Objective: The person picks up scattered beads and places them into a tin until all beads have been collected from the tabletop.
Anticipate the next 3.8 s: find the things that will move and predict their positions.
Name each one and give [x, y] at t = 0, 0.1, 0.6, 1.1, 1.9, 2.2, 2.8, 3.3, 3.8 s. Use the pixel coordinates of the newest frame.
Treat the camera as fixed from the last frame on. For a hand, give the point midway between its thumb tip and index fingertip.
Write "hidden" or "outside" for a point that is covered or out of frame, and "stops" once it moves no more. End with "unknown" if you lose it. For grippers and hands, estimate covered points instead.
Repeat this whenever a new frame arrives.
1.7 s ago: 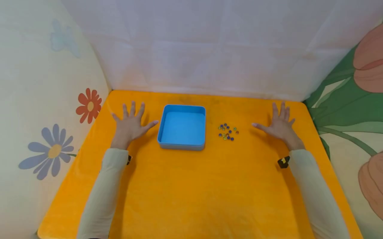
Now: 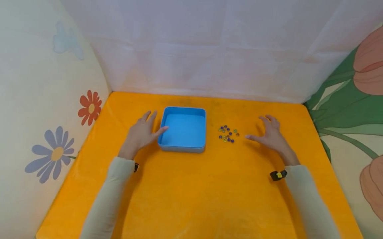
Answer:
left hand: [155, 119] [157, 120] [162, 124] [163, 128] [165, 131] [165, 131] unknown
right hand: [247, 127] [245, 128] [240, 131] [235, 135] [232, 137] stops

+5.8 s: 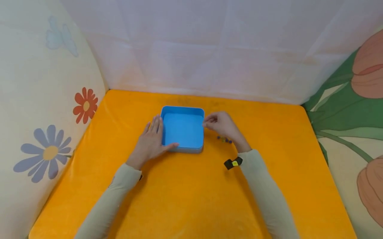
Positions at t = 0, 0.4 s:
gray-green glass bead: [204, 121] [196, 121]

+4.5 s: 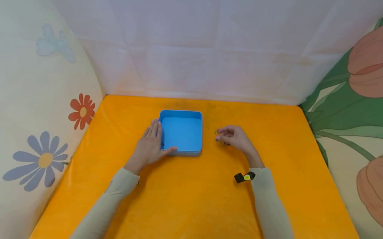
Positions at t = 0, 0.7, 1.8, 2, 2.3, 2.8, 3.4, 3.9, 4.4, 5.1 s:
dark blue glass bead: hidden hidden [230, 143] [230, 143] [230, 143] [230, 143] [228, 140] [224, 135] [214, 133] [203, 127]
right hand: [211, 135] [221, 145] [223, 145] [223, 145] [223, 145] [223, 145] [222, 142] [217, 136] [207, 134] [195, 129]

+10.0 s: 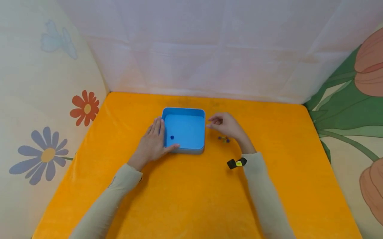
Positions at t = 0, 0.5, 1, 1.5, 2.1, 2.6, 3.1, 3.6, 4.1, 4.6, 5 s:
dark blue glass bead: [228, 141] [228, 141] hidden hidden [229, 140] [228, 140] [229, 140] [227, 138] [222, 134] [214, 129] [206, 123]
right hand: [202, 124] [212, 133] [219, 140] [220, 144] [222, 142] [221, 143] [221, 143] [220, 142] [215, 137] [206, 131] [199, 125]

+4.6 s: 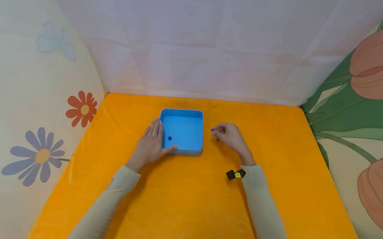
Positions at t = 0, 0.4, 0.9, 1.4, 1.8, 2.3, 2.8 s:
dark blue glass bead: [213, 130] [205, 125] [198, 119] [191, 115] [187, 114] [182, 113] [179, 115]
right hand: [205, 132] [198, 126] [191, 121] [183, 118] [179, 115] [175, 115] [172, 117]

